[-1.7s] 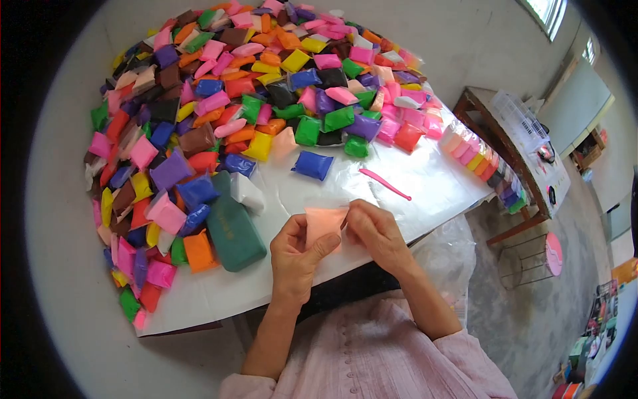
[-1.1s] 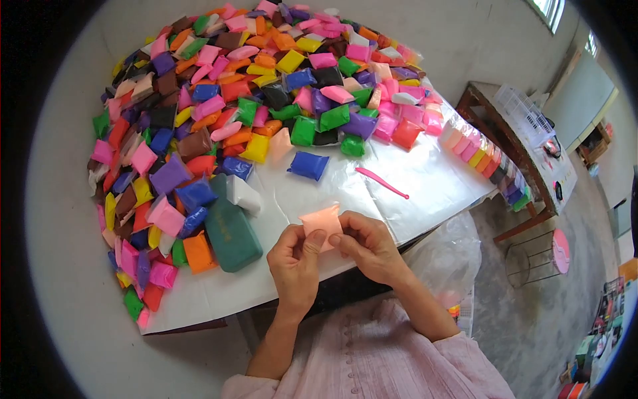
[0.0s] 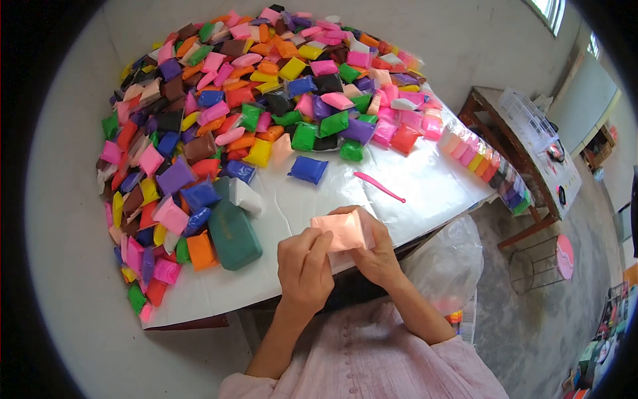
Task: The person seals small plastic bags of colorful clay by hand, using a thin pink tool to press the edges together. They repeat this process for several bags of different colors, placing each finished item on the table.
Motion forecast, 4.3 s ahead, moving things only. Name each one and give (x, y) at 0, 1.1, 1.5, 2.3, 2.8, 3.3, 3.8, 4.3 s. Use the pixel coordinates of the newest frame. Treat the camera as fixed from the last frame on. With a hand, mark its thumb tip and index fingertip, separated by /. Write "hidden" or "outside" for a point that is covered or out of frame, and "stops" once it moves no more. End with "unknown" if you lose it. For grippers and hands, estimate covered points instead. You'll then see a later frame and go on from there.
peach clay bag: (341, 231) (338, 228) (334, 229) (328, 233) (323, 231) stops
thin pink tool: (380, 187) (380, 187) (380, 187) (371, 181) (359, 190) (330, 226) (330, 235) (340, 242)
left hand: (321, 247)/(327, 232) (332, 245)/(329, 238) (330, 236)/(326, 221) (329, 234)/(325, 230) (323, 229)/(318, 235) (326, 231)/(319, 234) (326, 235)/(319, 234) (322, 236)/(320, 230)
right hand: (335, 232)/(335, 218) (340, 226)/(340, 223) (335, 226)/(336, 221) (366, 173)/(372, 171) (367, 196)/(367, 190) (340, 228)/(340, 223) (340, 240)/(344, 232) (336, 243)/(330, 229)

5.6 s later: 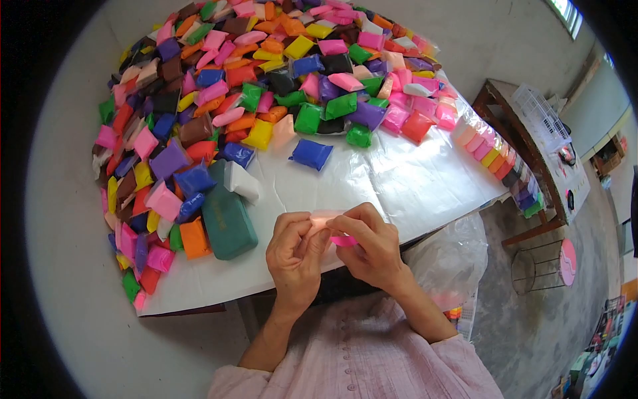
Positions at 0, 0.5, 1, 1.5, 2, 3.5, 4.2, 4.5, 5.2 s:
peach clay bag: (322, 221) (324, 222) (323, 220) (325, 219) (323, 219) (319, 222) (305, 217) (296, 188) (280, 226)
thin pink tool: (343, 240) (348, 243) (338, 246) (340, 246) (341, 247) (373, 202) stops
left hand: (325, 230)/(318, 228) (326, 231)/(317, 228) (325, 229)/(316, 230) (326, 229)/(318, 228) (329, 230)/(319, 228) (326, 230)/(310, 202) (315, 230)/(300, 203) (292, 247)/(277, 220) (262, 235)/(260, 218)
right hand: (338, 242)/(332, 224) (340, 241)/(337, 227) (332, 246)/(324, 229) (334, 244)/(328, 229) (330, 243)/(327, 227) (325, 198)/(332, 204) (316, 203)/(328, 208) (297, 189)/(312, 191) (302, 239)/(290, 208)

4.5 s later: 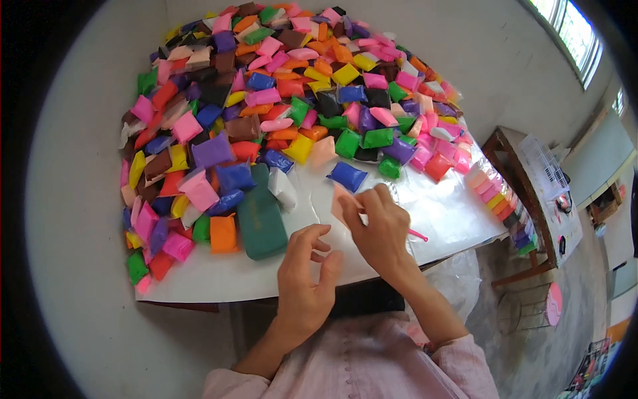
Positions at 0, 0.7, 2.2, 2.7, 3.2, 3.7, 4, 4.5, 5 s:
peach clay bag: (342, 203) (320, 235) (339, 228) (339, 228) (316, 202) (294, 181) (294, 180) (296, 186) (296, 190)
left hand: (337, 254)/(326, 228) (306, 240)/(305, 225) (331, 255)/(330, 253) (334, 259)/(334, 261) (312, 246)/(308, 234) (275, 199)/(273, 170) (280, 209)/(269, 167) (283, 255)/(258, 212) (278, 258)/(261, 218)
right hand: (342, 205)/(356, 208) (335, 250)/(329, 221) (357, 247)/(364, 244) (358, 246)/(369, 241) (311, 219)/(326, 199) (302, 198)/(297, 171) (301, 201)/(297, 170) (292, 213)/(290, 167) (292, 213)/(293, 185)

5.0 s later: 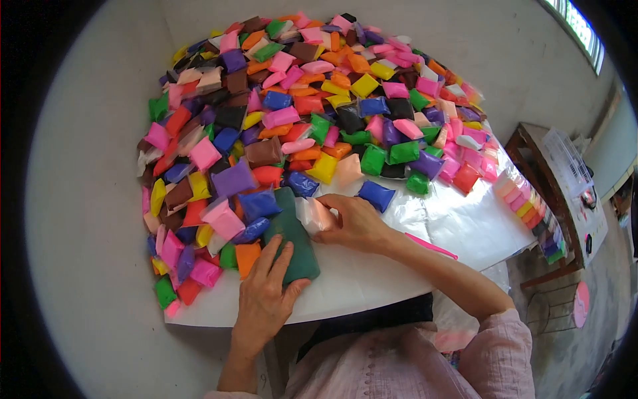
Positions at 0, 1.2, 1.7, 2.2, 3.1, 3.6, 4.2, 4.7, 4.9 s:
blue clay bag: (376, 196) (376, 196) (374, 191) (401, 191) (442, 192) stops
left hand: (307, 285)/(288, 246) (311, 243)/(305, 195) (351, 392)/(361, 383) unknown
right hand: (320, 238)/(319, 209) (341, 246)/(334, 207) (375, 211)/(368, 199) unknown

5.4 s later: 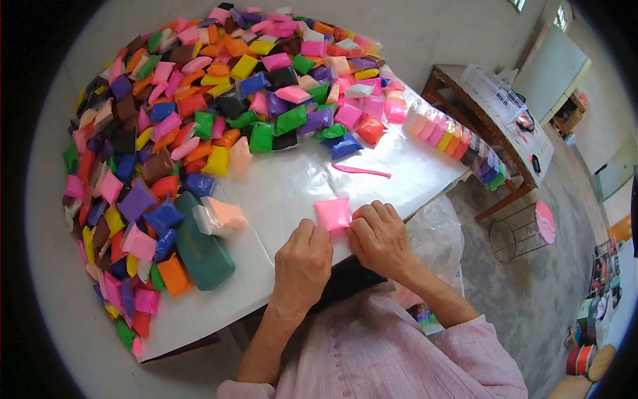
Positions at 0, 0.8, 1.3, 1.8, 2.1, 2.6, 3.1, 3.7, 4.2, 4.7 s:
light pink clay bag: (333, 214) (292, 206) (238, 204) stops
hot pink clay bag: (349, 116) (349, 116) (349, 116) (349, 116) (349, 116) (349, 116) (347, 118) (327, 219) (323, 217) (321, 218)
left hand: (327, 238)/(322, 239) (273, 250)/(264, 233) (212, 224)/(197, 191) (222, 228)/(205, 192) (217, 231)/(199, 193) (207, 242)/(191, 208) (302, 267)/(311, 248) (323, 241)/(311, 232) (320, 243)/(314, 242) (318, 241)/(313, 240)
right hand: (350, 229)/(357, 229) (294, 224)/(276, 189) (246, 219)/(228, 188) (247, 222)/(239, 195) (246, 223)/(240, 191) (266, 194)/(264, 158) (350, 100)/(353, 100) (324, 198)/(325, 193) (345, 235)/(348, 224) (342, 233)/(346, 226)

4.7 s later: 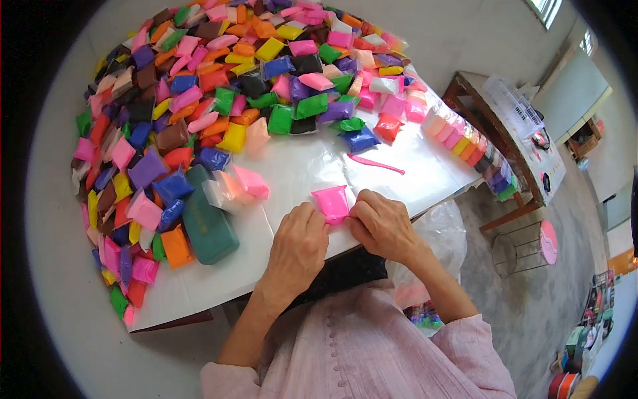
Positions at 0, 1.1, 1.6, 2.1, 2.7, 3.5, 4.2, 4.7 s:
hot pink clay bag: (332, 204) (282, 165) (258, 173) stops
left hand: (326, 227)/(321, 225) (258, 221)/(250, 200) (217, 198)/(210, 168) (223, 218)/(218, 189) (322, 232)/(325, 221) stops
right hand: (351, 223)/(356, 216) (291, 187)/(274, 152) (272, 187)/(253, 156) (288, 185)/(273, 149) (390, 113)/(391, 103) (336, 79)/(334, 73) (381, 130)/(385, 119) (280, 136)/(278, 128)

